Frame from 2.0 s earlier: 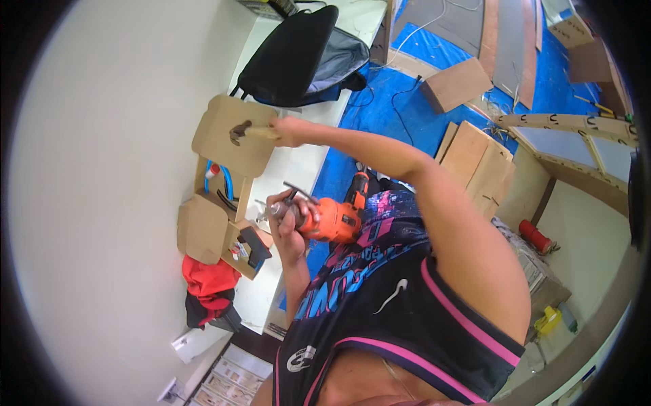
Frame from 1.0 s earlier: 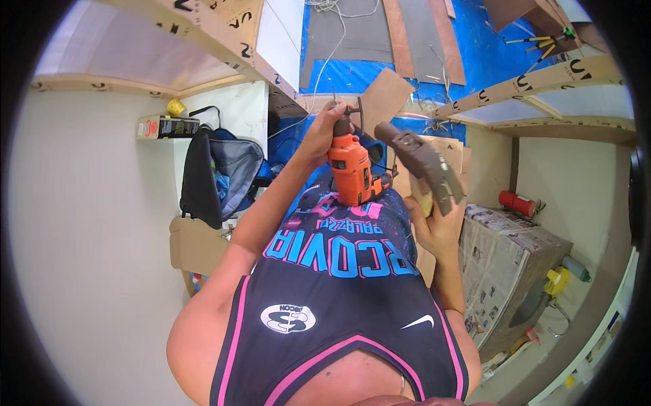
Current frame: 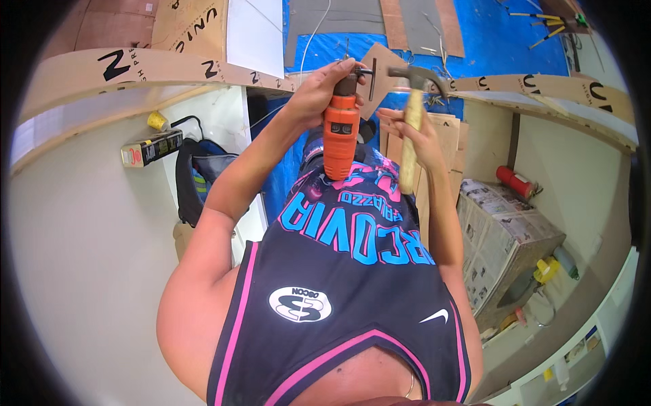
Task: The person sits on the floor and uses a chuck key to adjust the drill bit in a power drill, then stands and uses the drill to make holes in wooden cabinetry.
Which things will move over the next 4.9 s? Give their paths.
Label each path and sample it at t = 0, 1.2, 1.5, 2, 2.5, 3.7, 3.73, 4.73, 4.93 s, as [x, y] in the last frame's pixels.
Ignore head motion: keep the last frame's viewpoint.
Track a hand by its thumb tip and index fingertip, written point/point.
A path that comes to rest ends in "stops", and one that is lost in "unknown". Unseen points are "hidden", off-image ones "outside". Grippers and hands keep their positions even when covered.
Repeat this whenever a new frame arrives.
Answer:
orange corded power drill: [341, 132] [324, 154] [325, 153] [325, 154] [333, 156] [332, 152] [332, 150] outside hidden
claw hammer with wooden handle: [413, 114] [426, 182] [431, 158] [465, 203] [413, 148] [445, 144] [446, 142] [463, 61] [457, 77]
T-shaped metal chuck key: [371, 74] [338, 97] [342, 98] [345, 102] [353, 104] [356, 100] [352, 96] hidden hidden
left hand: [351, 61]/[363, 72] [327, 92]/[330, 92] [331, 94]/[337, 94] [331, 96]/[337, 95] [348, 98]/[343, 103] [339, 98]/[348, 93] [338, 99]/[345, 91] unknown
right hand: [403, 121]/[404, 102] [385, 186]/[397, 176] [400, 169]/[409, 166] [404, 184]/[408, 165] [406, 167]/[411, 153] [434, 140]/[438, 138] [434, 141]/[437, 137] [457, 49]/[457, 54] [448, 66]/[448, 68]

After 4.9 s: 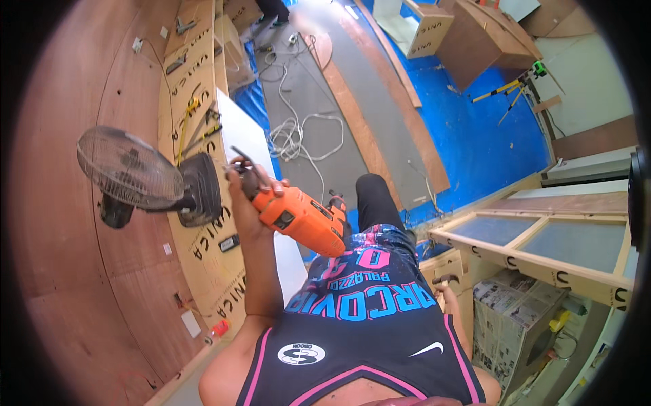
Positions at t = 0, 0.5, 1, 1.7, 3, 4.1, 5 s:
orange corded power drill: [303, 219] outside outside outside outside [349, 7] [346, 12]
claw hammer with wooden handle: [444, 290] [437, 154] [406, 19] outside [347, 9] hidden hidden
T-shaped metal chuck key: [249, 163] outside outside outside outside hidden [337, 10]
left hand: [228, 173]/[249, 161] outside outside outside outside [338, 5]/[338, 9] [339, 10]/[341, 13]
right hand: [437, 282]/[437, 286] [432, 154]/[432, 156] [401, 21]/[405, 24] outside [347, 11]/[346, 10] [332, 5]/[338, 8] [331, 9]/[336, 12]

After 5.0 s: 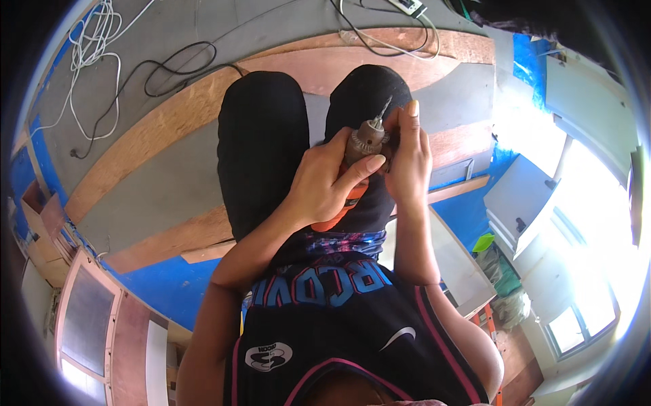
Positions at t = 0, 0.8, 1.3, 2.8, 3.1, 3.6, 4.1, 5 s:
orange corded power drill: [348, 197] [381, 209] [376, 215] [362, 235] [366, 224] [366, 216] [338, 230] [353, 62]
T-shaped metal chuck key: [394, 139] [426, 171] [412, 166] [408, 203] [415, 195] [410, 196] [346, 196] [390, 60]
left hand: [379, 159]/[365, 153] [408, 186]/[393, 167] [398, 189]/[380, 168] [376, 224]/[369, 187] [386, 212]/[373, 178] [393, 207]/[379, 171] [333, 197]/[336, 186] [380, 64]/[375, 59]
right hand: [416, 106]/[387, 127] [433, 164]/[418, 167] [423, 151]/[415, 169] [404, 199]/[393, 193] [418, 185]/[403, 183] [413, 181]/[400, 184] [422, 168]/[411, 143] [416, 153]/[418, 150]

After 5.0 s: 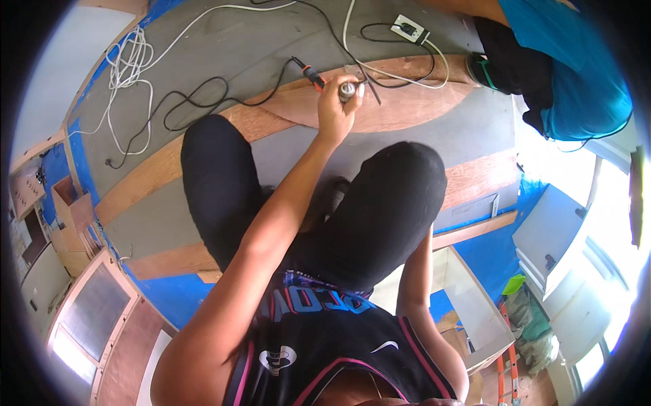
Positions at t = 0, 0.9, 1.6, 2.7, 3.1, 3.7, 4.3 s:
orange corded power drill: [332, 89] [354, 87] [358, 74] [338, 82] [352, 81] [340, 70] [334, 67]
claw hammer with wooden handle: hidden [445, 166] [450, 157] [465, 159] [498, 177] [422, 130] [504, 191]
T-shaped metal chuck key: [368, 83] [394, 90] [394, 75] [365, 75] [371, 67] [379, 70] [358, 56]
left hand: [358, 89]/[353, 84] [394, 95]/[383, 85] [392, 86]/[381, 76] [360, 77]/[357, 75] [363, 71]/[361, 72] [368, 66]/[367, 71] [345, 52]/[347, 63]
right hand: [416, 183]/[419, 180] [431, 171]/[440, 161] [438, 162]/[441, 158] [443, 156]/[439, 152] [471, 166]/[472, 156] [429, 144]/[435, 133] [462, 162]/[458, 154]

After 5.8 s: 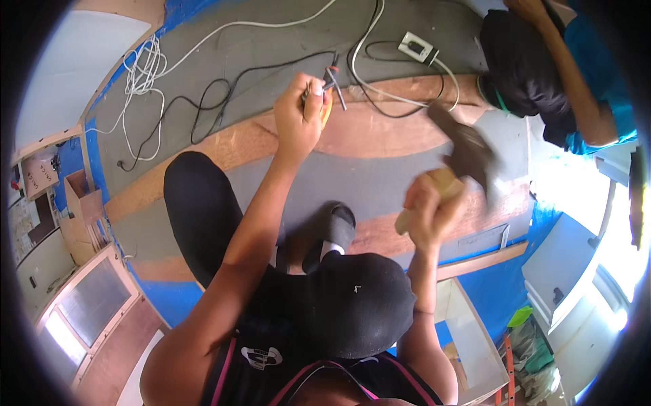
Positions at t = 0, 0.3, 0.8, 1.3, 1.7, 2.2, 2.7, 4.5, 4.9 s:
orange corded power drill: [321, 105] [321, 115] [315, 124] [214, 175] [118, 348] [115, 389] [117, 392] [262, 238] [253, 232]
claw hammer with wooden handle: [448, 180] [389, 174] [430, 183] [435, 223] [447, 217] [435, 214] [435, 212] hidden hidden
T-shaped metal chuck key: [335, 86] [331, 102] [274, 83] [198, 87] [73, 298] [76, 364] [70, 358] hidden hidden
left hand: [318, 85]/[322, 96] [319, 87]/[321, 94] [234, 63]/[258, 80] [137, 67]/[170, 85] unknown
right hand: [420, 181]/[421, 178] [378, 176]/[389, 161] [423, 187]/[441, 181] [427, 217]/[443, 215] [415, 222]/[433, 218] [424, 218]/[440, 215] [423, 219]/[440, 215] [291, 170]/[290, 223] [263, 180]/[273, 217]

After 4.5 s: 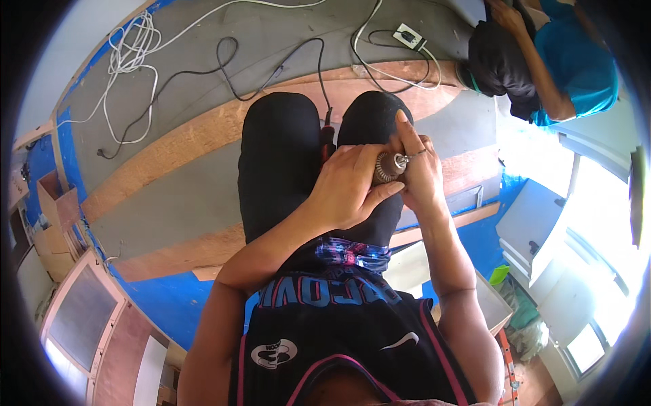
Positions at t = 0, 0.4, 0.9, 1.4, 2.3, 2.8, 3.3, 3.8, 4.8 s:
orange corded power drill: [378, 171] [364, 168] [352, 161] [350, 168] [374, 193] [373, 209] [370, 207] [358, 202] [321, 189]
T-shaped metal chuck key: hidden hidden [381, 161] [385, 161] [405, 160] [413, 183] [412, 171] [394, 156] [394, 151]
left hand: [400, 188]/[386, 153] [384, 181]/[367, 150] [371, 173]/[355, 144] [369, 175]/[355, 150] [403, 182]/[389, 153] [405, 190]/[384, 170] [403, 183]/[383, 165] [374, 155]/[374, 153] [290, 139]/[324, 137]
right hand: [410, 114]/[401, 156] [394, 119]/[380, 155] [382, 134]/[369, 137] [390, 148]/[379, 155] [418, 130]/[409, 132] [417, 158]/[409, 144] [427, 139]/[416, 132] [391, 172]/[403, 143] [394, 154]/[398, 143]

